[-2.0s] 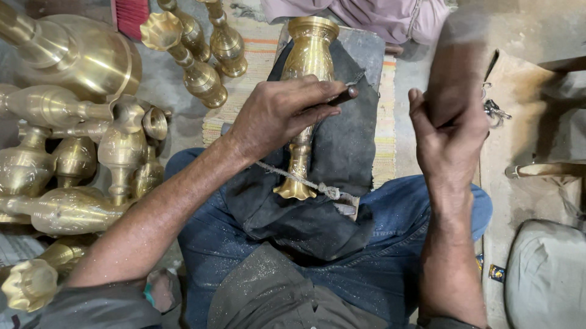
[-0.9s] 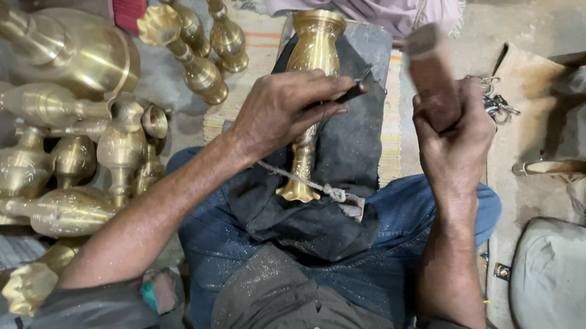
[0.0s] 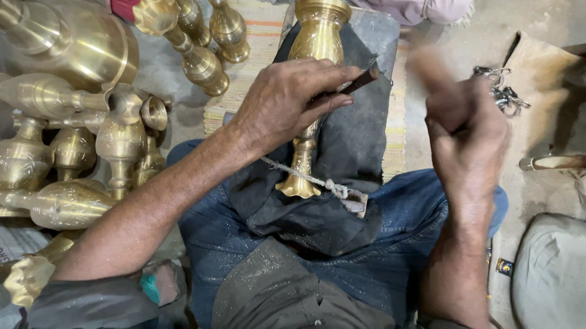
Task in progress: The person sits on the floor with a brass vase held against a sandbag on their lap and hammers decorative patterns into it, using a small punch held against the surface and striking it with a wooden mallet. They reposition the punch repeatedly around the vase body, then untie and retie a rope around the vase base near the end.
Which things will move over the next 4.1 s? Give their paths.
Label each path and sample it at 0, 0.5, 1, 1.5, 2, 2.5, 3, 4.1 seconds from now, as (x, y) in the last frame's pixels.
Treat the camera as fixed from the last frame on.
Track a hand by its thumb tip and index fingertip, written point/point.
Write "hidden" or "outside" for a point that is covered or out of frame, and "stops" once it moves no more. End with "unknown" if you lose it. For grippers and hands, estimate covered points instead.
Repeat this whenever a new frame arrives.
wooden mallet: (444, 91) (478, 84) (470, 84) (416, 97) (458, 94) (471, 77) (408, 94) (404, 91)
small metal punch: (355, 84) (350, 89) (352, 87) (349, 92) (350, 89) (348, 88) (343, 89) (337, 91)
left hand: (346, 108)/(353, 74) (341, 110)/(350, 79) (344, 108)/(354, 76) (343, 111)/(353, 79) (342, 111)/(353, 78) (341, 112)/(354, 77) (339, 111)/(350, 75) (330, 113)/(344, 80)
right hand: (427, 109)/(452, 97) (432, 101)/(469, 75) (433, 112)/(447, 105) (427, 107)/(446, 105) (426, 103)/(448, 99) (426, 111)/(440, 110) (419, 109)/(440, 106) (417, 105)/(434, 103)

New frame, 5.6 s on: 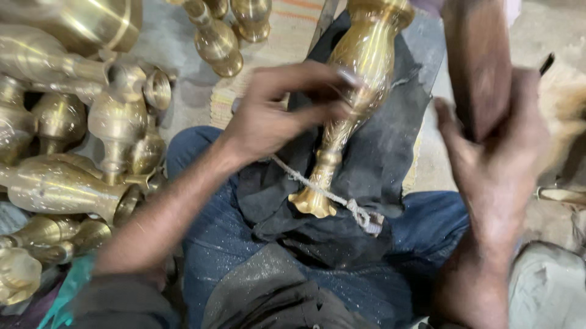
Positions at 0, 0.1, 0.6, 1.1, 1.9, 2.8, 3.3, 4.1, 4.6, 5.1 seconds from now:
wooden mallet: (478, 73) (449, 56) (409, 46) (482, 75) (473, 96) (452, 99) (465, 91) (465, 76) (448, 105) (457, 114)
small metal punch: (337, 84) (265, 64) (337, 97) (375, 99) (361, 116) (357, 123) (367, 123) (371, 114) (374, 117) (376, 120)
left hand: (341, 115)/(346, 94) (296, 77)/(294, 50) (347, 117)/(344, 83) (384, 129)/(393, 102) (380, 129)/(382, 105) (376, 131)/(373, 108) (374, 135)/(371, 118) (371, 136)/(365, 117) (378, 137)/(383, 117) (382, 137)/(388, 111)
right hand: (434, 113)/(492, 92) (388, 107)/(474, 35) (377, 113)/(413, 12) (492, 86)/(531, 52) (496, 102)/(534, 77) (488, 101)/(509, 83) (490, 102)/(512, 90) (486, 108)/(510, 96) (477, 91)/(504, 78) (477, 75)/(503, 64)

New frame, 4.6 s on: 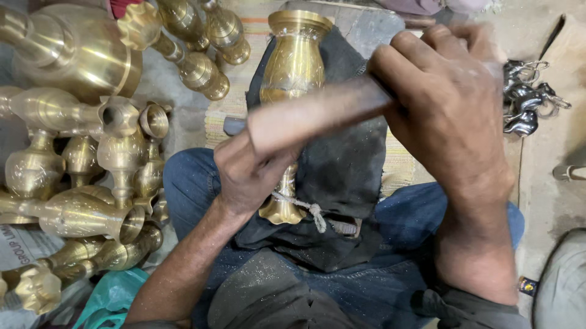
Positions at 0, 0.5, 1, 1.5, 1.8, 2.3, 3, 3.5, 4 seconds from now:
wooden mallet: (348, 102) (366, 108) (387, 102) (360, 88) (455, 89) (370, 100) (323, 53) (376, 89) (444, 88)
small metal punch: (297, 122) (301, 125) (305, 127) (314, 131) (319, 133) (290, 126) (242, 113) (318, 110) (322, 113)
engraved brass vase: (290, 102) (290, 102) (290, 102) (290, 102) (290, 102) (290, 102) (285, 104) (281, 112) (281, 112)
left hand: (304, 140)/(297, 122) (310, 140)/(301, 115) (303, 146)/(297, 121) (302, 142)/(299, 122) (318, 151)/(319, 125) (309, 153)/(303, 133) (261, 136)/(247, 104) (316, 134)/(321, 98) (317, 134)/(326, 102)
right hand: (379, 83)/(385, 68) (381, 67)/(389, 54) (385, 66)/(389, 60) (375, 70)/(379, 52) (365, 70)/(386, 53) (386, 67)/(391, 58) (292, 101)/(312, 9) (386, 124)/(406, 89) (405, 115)/(440, 108)

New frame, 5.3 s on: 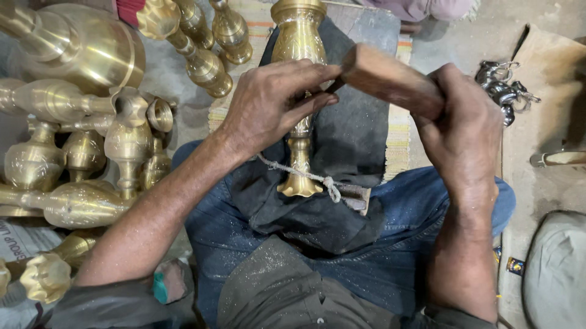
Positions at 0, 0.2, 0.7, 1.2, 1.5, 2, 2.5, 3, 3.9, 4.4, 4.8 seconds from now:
wooden mallet: (403, 86) (397, 82) (421, 80) (464, 64) (428, 81) (448, 66) (424, 86) (395, 83) (387, 92) (381, 94) (415, 83)
small metal punch: (333, 86) (332, 85) (334, 85) (332, 86) (332, 85) (333, 86) (331, 89) (332, 88) (325, 95) (316, 100) (314, 101)
left hand: (331, 106)/(337, 73) (331, 103)/(335, 72) (329, 106)/(333, 75) (328, 108)/(335, 74) (327, 107)/(331, 76) (325, 108)/(331, 76) (325, 112)/(332, 80) (323, 112)/(330, 79) (319, 115)/(325, 84) (311, 117)/(322, 87) (307, 121)/(315, 93)
right hand: (416, 103)/(436, 91) (413, 94)/(431, 85) (411, 97)/(439, 91) (416, 91)/(433, 88) (409, 94)/(433, 78) (410, 102)/(429, 91) (404, 107)/(421, 102) (412, 99)/(430, 91) (400, 103)/(418, 99) (410, 108)/(423, 94) (393, 97)/(414, 85)

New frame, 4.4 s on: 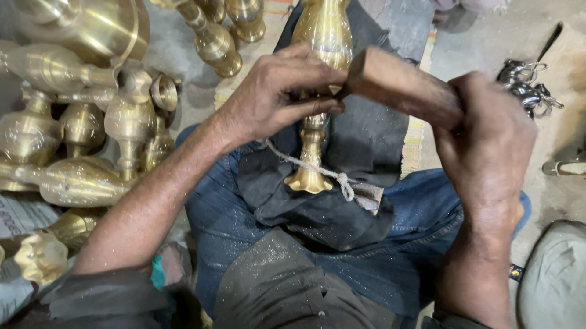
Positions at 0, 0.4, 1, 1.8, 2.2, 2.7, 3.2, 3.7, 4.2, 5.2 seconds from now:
wooden mallet: (412, 91) (454, 82) (351, 15) (380, 24) (390, 28) (458, 33) (464, 49) (469, 62) (471, 46) (456, 47)
small metal punch: (341, 93) (337, 94) (257, 94) (321, 69) (332, 69) (348, 83) (346, 68) (343, 82) (347, 72) (343, 78)
engraved brass vase: (320, 73) (320, 73) (321, 74) (330, 78) (336, 78) stops
left hand: (333, 111)/(348, 79) (327, 115)/(340, 85) (273, 102)/(262, 80) (332, 87)/(329, 54) (342, 92)/(340, 57) (348, 104)/(348, 73) (351, 94)/(346, 56) (351, 91)/(344, 58) (351, 93)/(344, 63) (348, 99)/(343, 69)
right hand: (442, 110)/(460, 95) (425, 96)/(452, 85) (328, 75)/outside (358, 77)/outside (360, 83)/outside (466, 48)/(495, 23) (491, 68)/(519, 43) (490, 66)/(518, 51) (488, 72)/(509, 53) (480, 78)/(501, 69)

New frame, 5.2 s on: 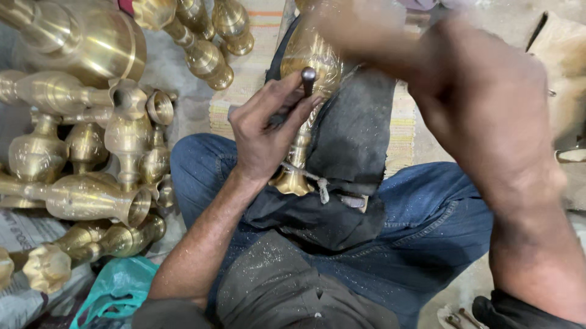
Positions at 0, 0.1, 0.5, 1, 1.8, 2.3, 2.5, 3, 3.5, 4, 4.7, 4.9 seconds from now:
wooden mallet: (403, 48) (406, 72) (402, 78) (403, 76) (405, 87) (415, 84) (405, 102) (406, 96) (396, 58) (348, 36) (477, 63) (417, 85)
small metal punch: (308, 84) hidden hidden hidden hidden hidden hidden hidden (307, 75) (292, 61) (347, 82) (338, 89)
left hand: (315, 103)/(306, 76) (314, 103)/(305, 76) (321, 109)/(315, 88) (324, 108)/(317, 85) (327, 117)/(325, 95) (327, 118)/(324, 92) (327, 122)/(325, 99) (320, 114)/(314, 96) (309, 93)/(310, 63) (296, 85)/(290, 50) (342, 102)/(353, 65) (339, 105)/(350, 74)
right hand: (430, 75)/(444, 66) (432, 75)/(446, 63) (427, 79)/(442, 64) (435, 85)/(445, 68) (435, 89)/(442, 80) (434, 89)/(444, 74) (434, 100)/(437, 89) (439, 95)/(443, 78) (382, 78)/(410, 44) (319, 74)/outside (435, 73)/(465, 60) (446, 90)/(451, 72)

